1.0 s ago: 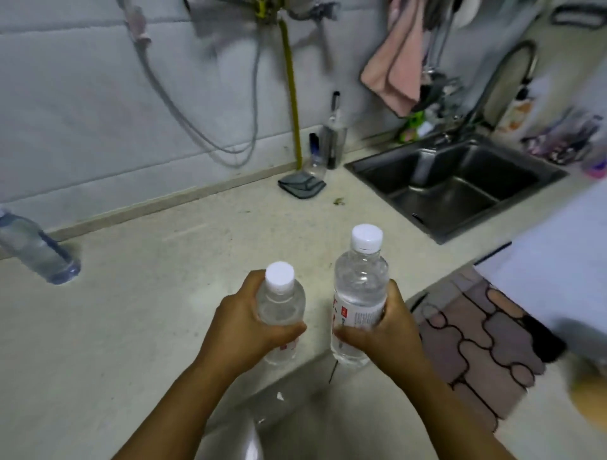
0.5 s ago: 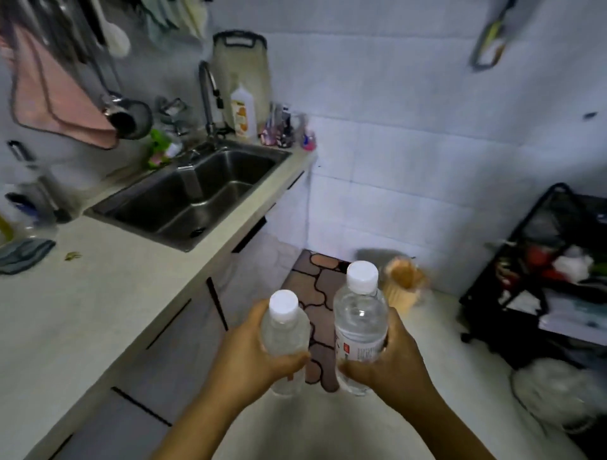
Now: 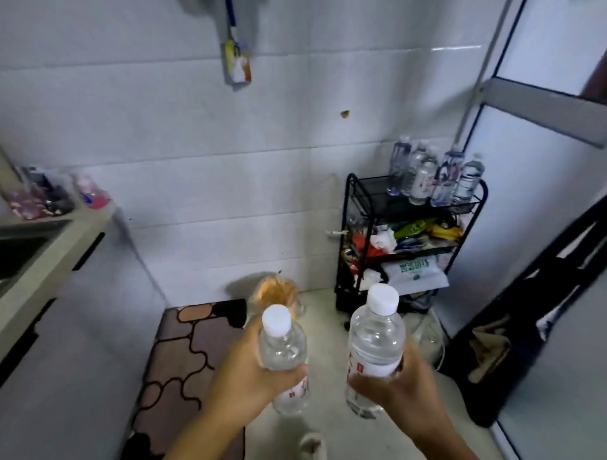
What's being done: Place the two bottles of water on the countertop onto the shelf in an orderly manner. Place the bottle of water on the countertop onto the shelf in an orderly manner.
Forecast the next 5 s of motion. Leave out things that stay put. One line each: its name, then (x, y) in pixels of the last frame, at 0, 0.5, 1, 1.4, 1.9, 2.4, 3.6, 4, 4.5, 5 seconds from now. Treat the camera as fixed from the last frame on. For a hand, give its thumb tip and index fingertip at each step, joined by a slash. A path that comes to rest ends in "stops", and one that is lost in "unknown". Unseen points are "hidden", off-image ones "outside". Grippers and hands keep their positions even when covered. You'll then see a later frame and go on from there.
clear water bottle with red and white label: (284, 361) (368, 204) (393, 146) (386, 151) (380, 163) (383, 167) stops
clear water bottle with red and white label: (375, 353) (427, 219) (430, 162) (414, 164) (403, 181) stops
left hand: (311, 374)/(289, 323) (385, 204)/(371, 185) (405, 148)/(394, 132) (396, 156)/(390, 140) (389, 167)/(384, 155) (387, 171)/(386, 159) (356, 162)/(351, 163) (275, 228)/(263, 231) outside outside
right hand: (350, 387)/(368, 340) (407, 228)/(427, 197) (415, 168)/(430, 150) (403, 169)/(412, 155) (390, 180)/(405, 174) (389, 180)/(405, 177) (371, 160)/(370, 161) (299, 204)/(297, 205) (127, 400)/(128, 399) outside

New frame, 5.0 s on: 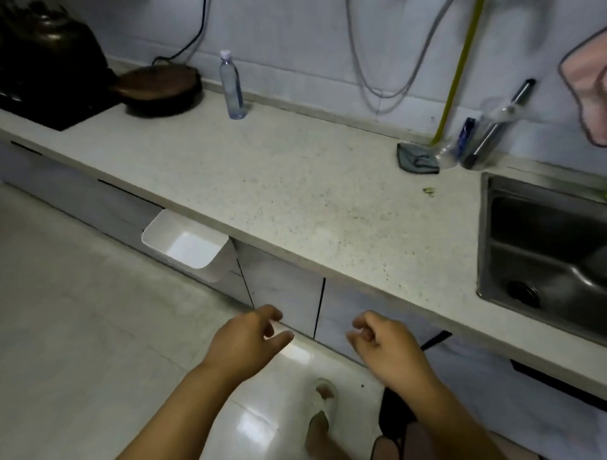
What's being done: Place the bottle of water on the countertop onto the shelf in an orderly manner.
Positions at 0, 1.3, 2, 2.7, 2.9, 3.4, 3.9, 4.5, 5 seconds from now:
bluish water bottle with blue-printed cap: (231, 86) (225, 66) (223, 73) (229, 117) (263, 207) hidden hidden hidden hidden
left hand: (294, 329)/(285, 309) (240, 93)/(228, 86) (239, 112)/(233, 101) (248, 170)/(252, 149) (275, 259)/(295, 224) outside unknown
right hand: (346, 328)/(350, 320) (260, 143)/(266, 145) (259, 152)/(266, 154) (287, 213)/(304, 209) (319, 331)/(329, 335) outside unknown

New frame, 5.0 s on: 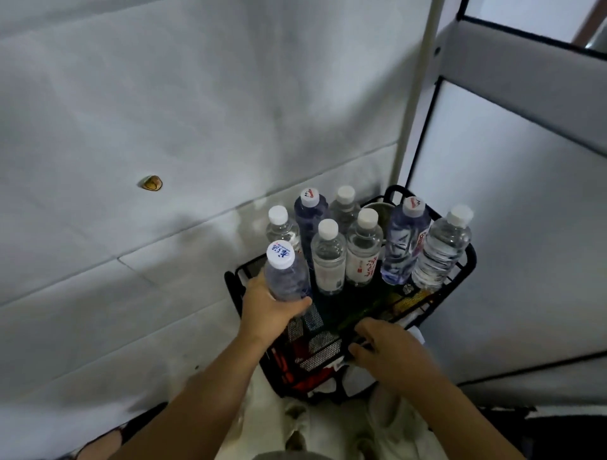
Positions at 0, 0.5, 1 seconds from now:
bluish water bottle with blue-printed cap: (286, 276) (294, 276) (299, 274)
left hand: (308, 304)/(296, 278) (311, 297)/(296, 273) (318, 296)/(297, 274)
right hand: (348, 340)/(353, 333) (337, 311)/(343, 304) (330, 316)/(336, 304)

